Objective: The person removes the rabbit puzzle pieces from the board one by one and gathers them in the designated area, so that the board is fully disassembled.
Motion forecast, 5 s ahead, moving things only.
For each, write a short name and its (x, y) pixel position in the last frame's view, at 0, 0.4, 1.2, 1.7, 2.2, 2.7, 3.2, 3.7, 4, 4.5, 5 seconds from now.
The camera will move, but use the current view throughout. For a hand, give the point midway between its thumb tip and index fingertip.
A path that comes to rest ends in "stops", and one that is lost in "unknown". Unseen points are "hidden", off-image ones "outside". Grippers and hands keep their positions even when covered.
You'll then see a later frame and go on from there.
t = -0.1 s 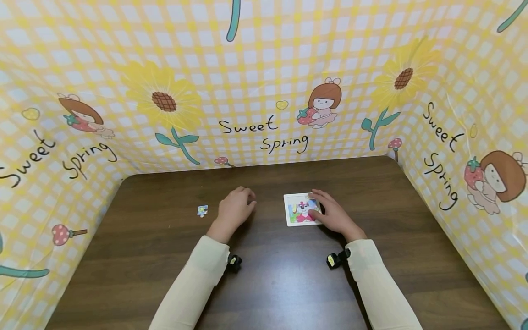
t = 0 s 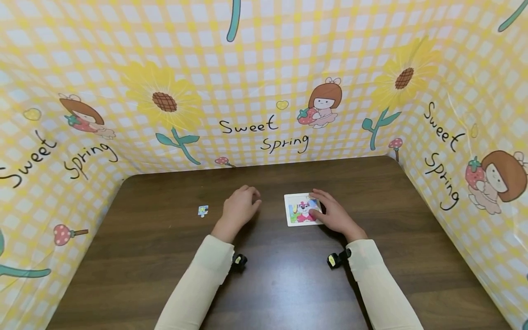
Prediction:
left hand: (251, 199) (278, 197) (299, 203) stops

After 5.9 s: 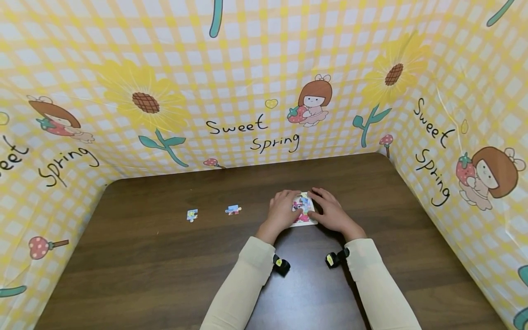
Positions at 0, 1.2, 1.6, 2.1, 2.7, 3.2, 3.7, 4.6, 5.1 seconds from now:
blue and yellow corner puzzle piece: (303, 200) (303, 198) (303, 198) (303, 198) (290, 199) (273, 199) (275, 203) (273, 206) (272, 206)
left hand: (292, 200) (293, 197) (293, 197) (292, 198) (280, 199) (262, 197) (264, 201) stops

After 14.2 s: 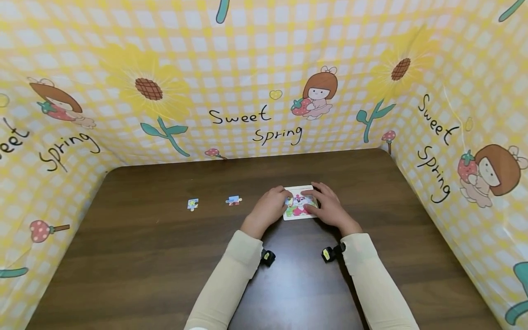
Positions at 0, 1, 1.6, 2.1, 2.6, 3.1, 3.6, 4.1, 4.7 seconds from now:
blue puzzle piece with yellow stripe: (290, 201) (287, 201) (289, 201) (289, 201) (289, 200) (288, 199) (274, 197) (238, 204) (198, 220)
left hand: (280, 199) (278, 201) (278, 202) (278, 201) (277, 200) (277, 199) (263, 193) (226, 205) (186, 220)

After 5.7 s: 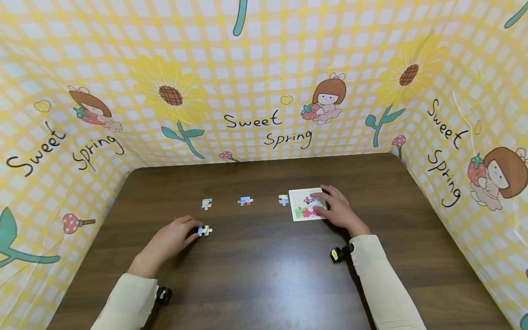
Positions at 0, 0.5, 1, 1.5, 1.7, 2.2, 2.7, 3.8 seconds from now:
left hand: (194, 230) (193, 230) (193, 231) (205, 218) (231, 207) (292, 199) (303, 199) (301, 202)

